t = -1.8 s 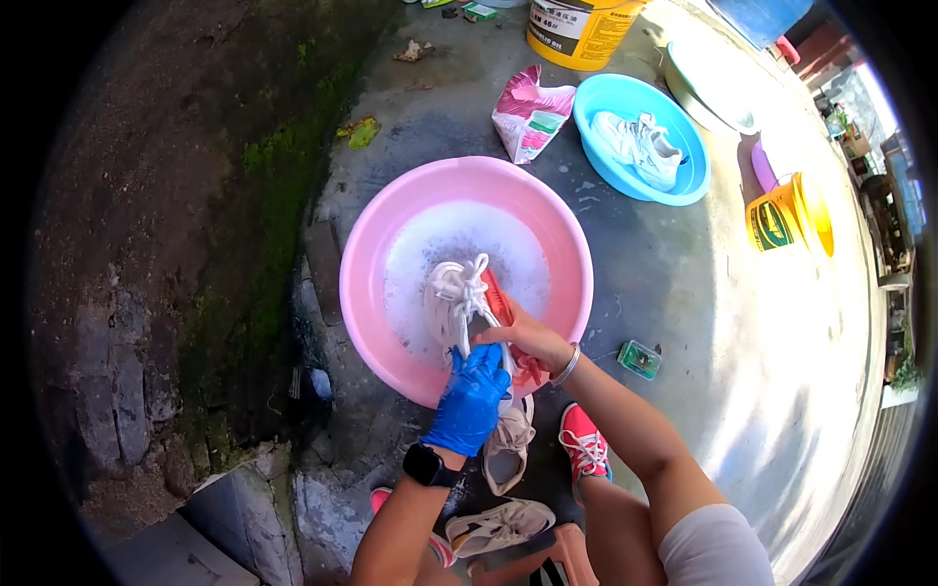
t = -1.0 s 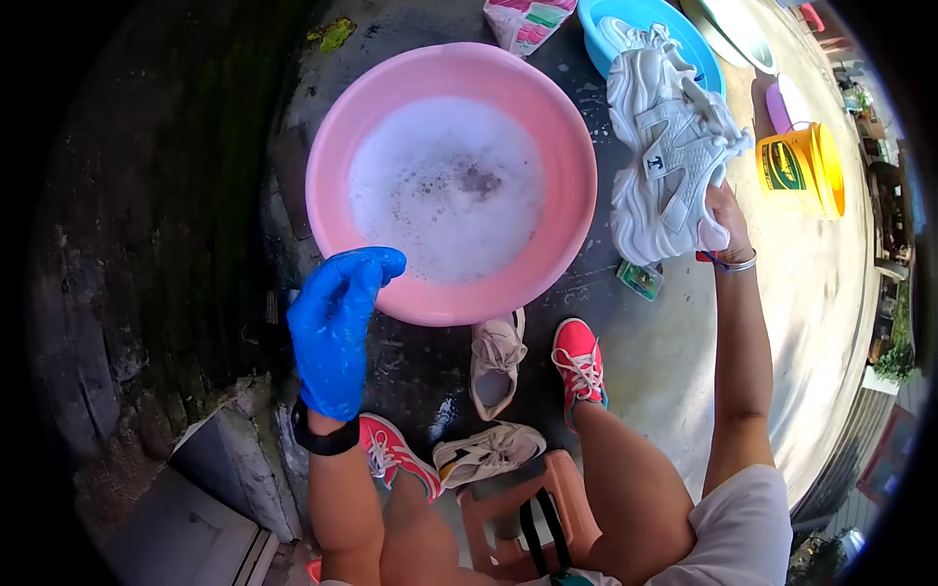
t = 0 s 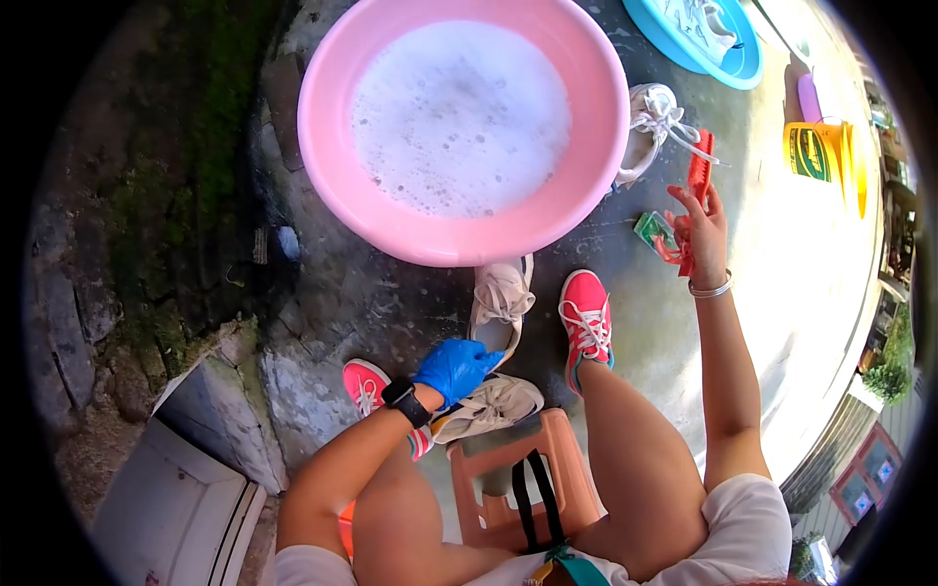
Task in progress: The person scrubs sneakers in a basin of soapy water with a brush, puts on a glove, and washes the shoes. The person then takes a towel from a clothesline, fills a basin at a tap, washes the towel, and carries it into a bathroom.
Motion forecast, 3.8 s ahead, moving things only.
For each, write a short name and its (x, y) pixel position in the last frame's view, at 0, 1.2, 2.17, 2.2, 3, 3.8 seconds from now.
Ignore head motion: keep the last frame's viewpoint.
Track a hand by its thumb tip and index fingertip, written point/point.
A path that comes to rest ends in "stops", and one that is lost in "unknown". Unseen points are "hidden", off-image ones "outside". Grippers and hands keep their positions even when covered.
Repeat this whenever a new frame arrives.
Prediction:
beige sneaker with navy and yellow trim: (498, 308) (312, 272) (365, 203) (365, 202) (375, 148) (455, 119)
red scrub brush: (698, 183) (459, 223) (394, 108) (394, 109) (420, 162) (466, 107)
left hand: (500, 362)/(483, 365) (273, 316)/(270, 273) (336, 174)/(375, 159) (332, 173)/(371, 156) (330, 159)/(374, 129) (414, 187)/(408, 144)
right hand: (682, 189)/(688, 176) (471, 241)/(463, 223) (415, 159)/(407, 123) (412, 170)/(403, 133) (431, 204)/(440, 161) (476, 149)/(460, 125)

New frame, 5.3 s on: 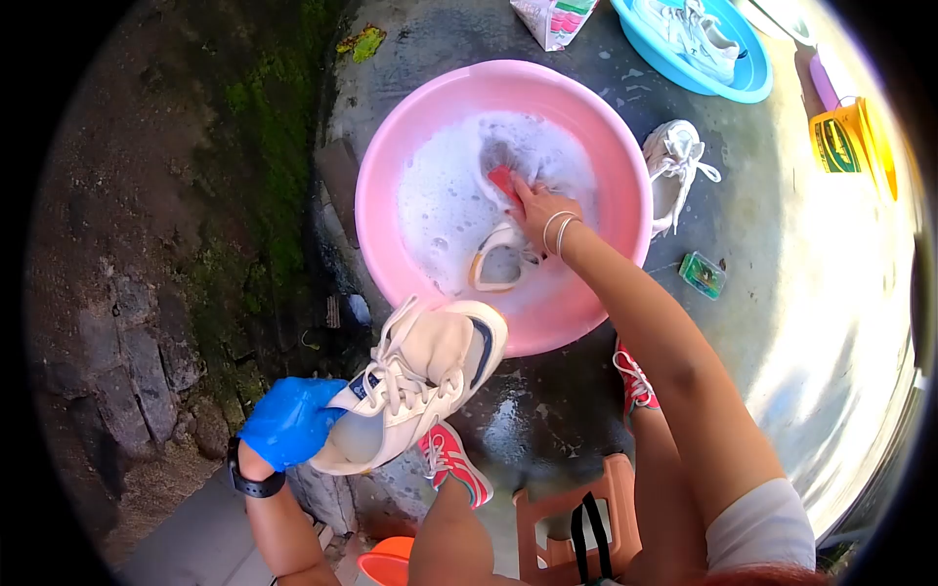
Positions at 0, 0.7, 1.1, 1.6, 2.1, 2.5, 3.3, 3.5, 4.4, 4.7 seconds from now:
beige sneaker with navy and yellow trim: (410, 387) (450, 222) (458, 218) (450, 246) (469, 246) (428, 244) (406, 238) (411, 244) (423, 267) (432, 273)
red scrub brush: (507, 185) (478, 190) (492, 187) (473, 224) (502, 228) (482, 182) (462, 177) (438, 206) (424, 239) (499, 192)
left hand: (346, 411)/(360, 393) (466, 258)/(459, 238) (479, 272)/(461, 262) (456, 268)/(441, 275) (475, 296)/(471, 289) (458, 311)/(452, 304) (403, 265)/(342, 241) (421, 272)/(374, 247) (450, 316)/(380, 287) (440, 316)/(404, 280)
right hand: (519, 210)/(520, 171) (484, 208)/(491, 187) (495, 208)/(502, 198) (491, 249)/(491, 228) (505, 251)/(507, 233) (495, 186)/(494, 176) (477, 191)/(481, 172) (457, 225)/(451, 221) (450, 256)/(445, 231) (493, 194)/(501, 192)

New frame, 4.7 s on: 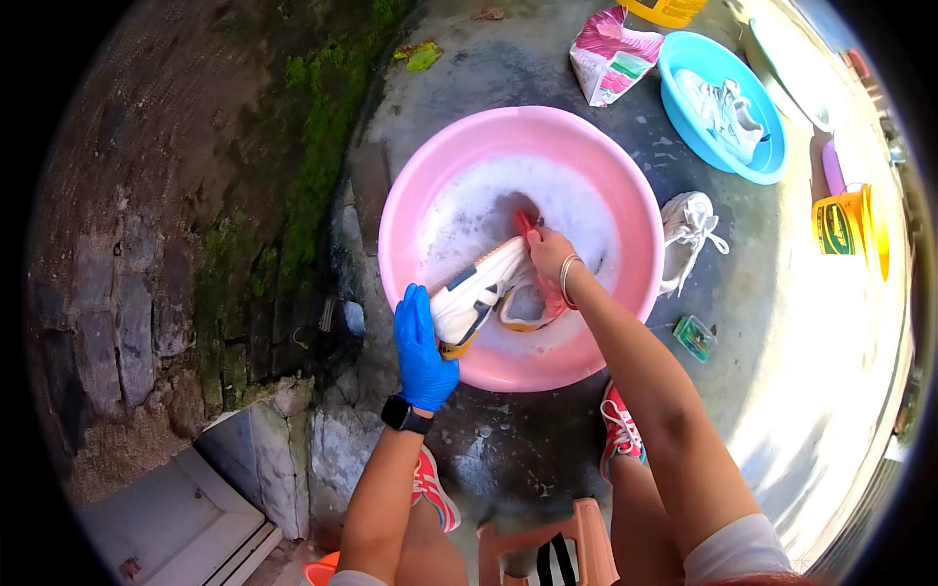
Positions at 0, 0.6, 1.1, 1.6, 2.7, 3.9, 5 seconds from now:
beige sneaker with navy and yellow trim: (475, 293) (459, 276) (458, 278) (458, 293) (466, 297) (475, 308) (477, 253)
red scrub brush: (526, 230) (471, 267) (472, 249) (472, 233) (504, 234) (515, 255) (267, 260)
left hand: (455, 339)/(430, 296) (492, 347)/(433, 281) (465, 319)/(434, 283) (469, 347)/(453, 293) (452, 343)/(424, 288) (468, 300)/(466, 291) (500, 312)/(489, 306)
right hand: (521, 231)/(526, 231) (489, 280)/(485, 267) (494, 245)/(499, 241) (490, 257)/(491, 234) (513, 252)/(518, 230) (530, 297)/(529, 254) (322, 291)/(274, 255)

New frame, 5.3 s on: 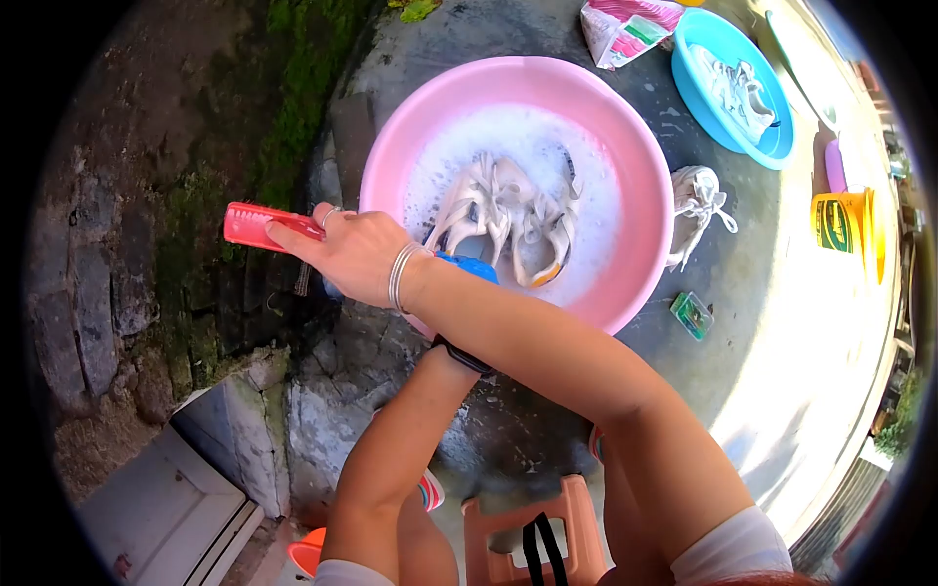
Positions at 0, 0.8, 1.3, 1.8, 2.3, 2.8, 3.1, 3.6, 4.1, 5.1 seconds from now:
beige sneaker with navy and yellow trim: (475, 215) (468, 218) (462, 215) (467, 221) (467, 228) (470, 239) (478, 238) (481, 237) (465, 247) (460, 235)
red scrub brush: (273, 229) (503, 288) (474, 291) (519, 242) (493, 174) (501, 196) (518, 186) (513, 196) (506, 211) (477, 263)
left hand: (491, 276)/(483, 277) (493, 269)/(500, 273) (458, 249)/(486, 252) (496, 286)/(495, 287) (473, 286)/(473, 286) (469, 294)/(474, 291) (465, 291)/(469, 289) (472, 286)/(471, 277) (449, 257)/(442, 253) (428, 267)/(423, 262)
right hand: (325, 255)/(274, 224) (462, 402)/(476, 342) (451, 395)/(455, 336) (476, 342)/(492, 275) (512, 213)/(506, 177) (512, 221)/(511, 201) (522, 222)/(520, 204) (526, 237)/(522, 211) (523, 252)/(520, 211) (501, 285)/(499, 243)

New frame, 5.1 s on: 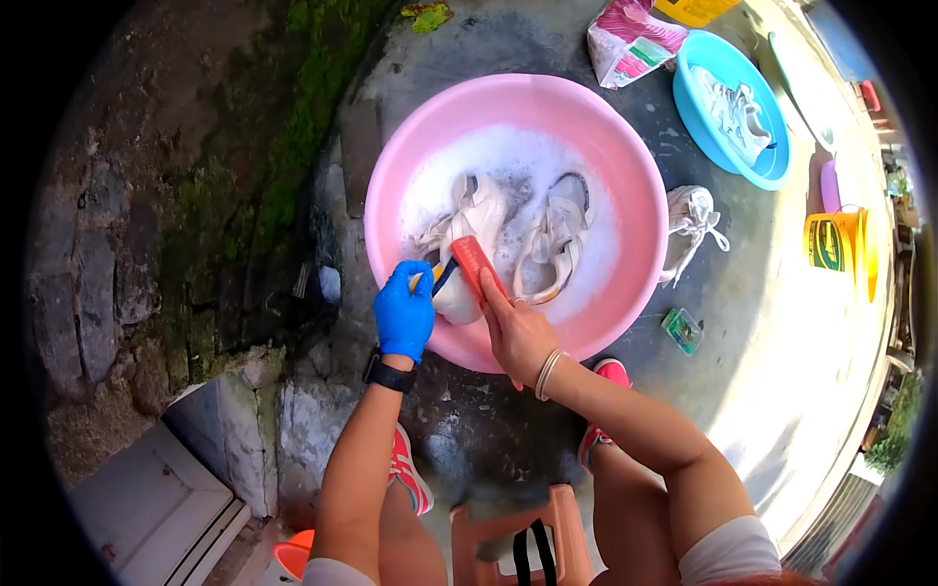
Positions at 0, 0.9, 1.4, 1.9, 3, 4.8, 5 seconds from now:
beige sneaker with navy and yellow trim: (465, 245) (486, 250) (491, 244) (492, 222) (491, 227) (491, 227) hidden
red scrub brush: (478, 272) (497, 213) (530, 232) (571, 220) (625, 310) (652, 359) (652, 359)
left hand: (429, 275)/(425, 269) (496, 316)/(509, 309) (474, 290)/(477, 276) (484, 308)/(497, 290) (360, 445)/(359, 386) unknown
right hand: (499, 295)/(500, 255) (511, 239)/(503, 217) (538, 261)/(536, 226) (570, 250)/(571, 225) (605, 360)/(602, 334) unknown

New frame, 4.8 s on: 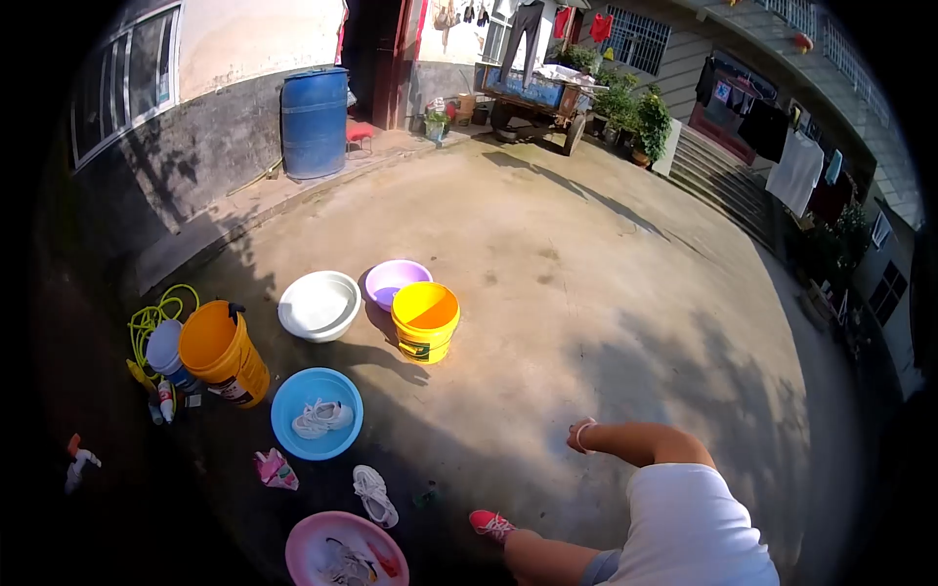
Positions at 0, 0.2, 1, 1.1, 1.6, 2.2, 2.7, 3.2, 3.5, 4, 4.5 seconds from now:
yellow and gray towel: hidden hidden hidden hidden hidden hidden hidden hidden hidden (765, 241) (758, 267)

